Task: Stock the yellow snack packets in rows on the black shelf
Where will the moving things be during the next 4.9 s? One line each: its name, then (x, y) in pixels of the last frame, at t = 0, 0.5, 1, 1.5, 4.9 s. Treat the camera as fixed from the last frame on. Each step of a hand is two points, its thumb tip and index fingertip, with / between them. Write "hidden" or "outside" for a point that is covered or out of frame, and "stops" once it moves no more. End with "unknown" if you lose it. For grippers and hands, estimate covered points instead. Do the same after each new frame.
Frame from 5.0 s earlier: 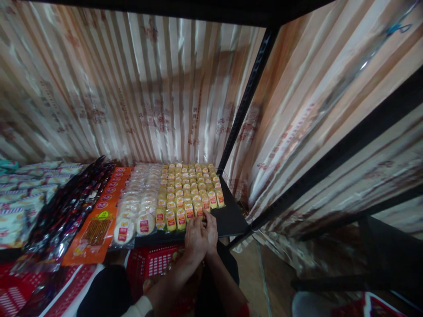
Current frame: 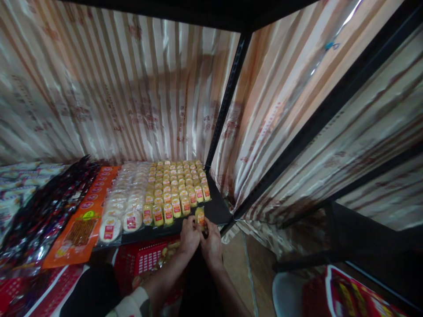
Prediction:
yellow snack packet: (200, 217) (198, 208) (195, 204) stops
left hand: (197, 225)/(198, 221) (195, 219)/(193, 211) (192, 218)/(190, 209) (191, 220)/(189, 210) unknown
right hand: (202, 229)/(203, 219) (199, 217)/(201, 208) (195, 212)/(198, 204) (195, 211)/(195, 207) (174, 246)/(171, 252)

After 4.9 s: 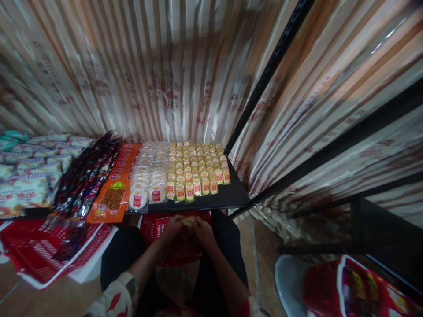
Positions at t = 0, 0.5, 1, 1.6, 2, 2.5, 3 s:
yellow snack packet: (187, 223) (200, 219) (220, 214) (232, 199) (229, 190) (224, 184) (223, 182)
right hand: (194, 220)/(191, 224) (209, 210)/(205, 218) (229, 205)/(225, 205) (228, 203)/(231, 200) (226, 193)/(230, 190) (222, 187)/(226, 181) (224, 188)/(225, 181)

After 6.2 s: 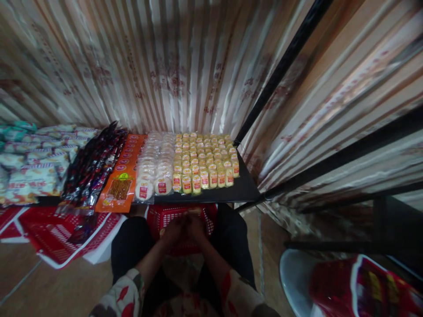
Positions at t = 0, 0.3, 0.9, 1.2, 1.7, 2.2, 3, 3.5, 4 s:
yellow snack packet: hidden (189, 219) (200, 217) (210, 214) (225, 216) (235, 207) (246, 184) (240, 177) (239, 176)
left hand: (185, 222)/(186, 225) (189, 223)/(190, 222) (202, 221)/(201, 214) (210, 225)/(213, 212) (216, 220)/(229, 203) (226, 205)/(233, 197) (239, 192)/(242, 180) (234, 192)/(239, 183) (233, 193)/(237, 183)

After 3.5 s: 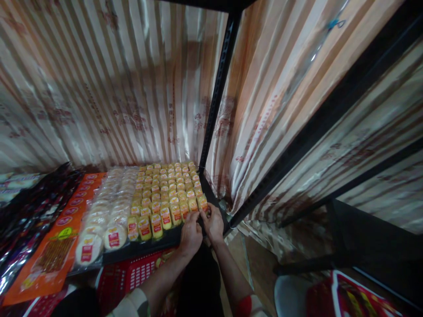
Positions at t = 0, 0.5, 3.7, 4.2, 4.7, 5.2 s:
yellow snack packet: hidden hidden hidden (155, 263) (178, 248) (199, 227)

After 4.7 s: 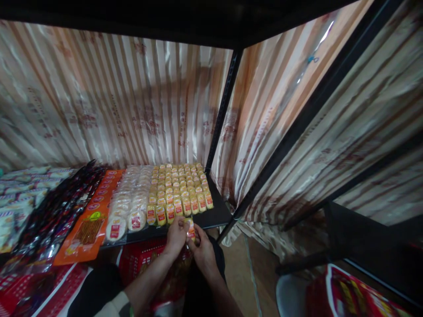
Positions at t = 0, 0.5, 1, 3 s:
yellow snack packet: (190, 231) (208, 215) (221, 196) (207, 167)
left hand: (187, 222)/(187, 222) (206, 210)/(206, 206) (217, 194)/(219, 190) (206, 165)/(205, 163)
right hand: (189, 238)/(191, 225) (209, 223)/(210, 212) (221, 204)/(224, 195) (210, 174)/(209, 171)

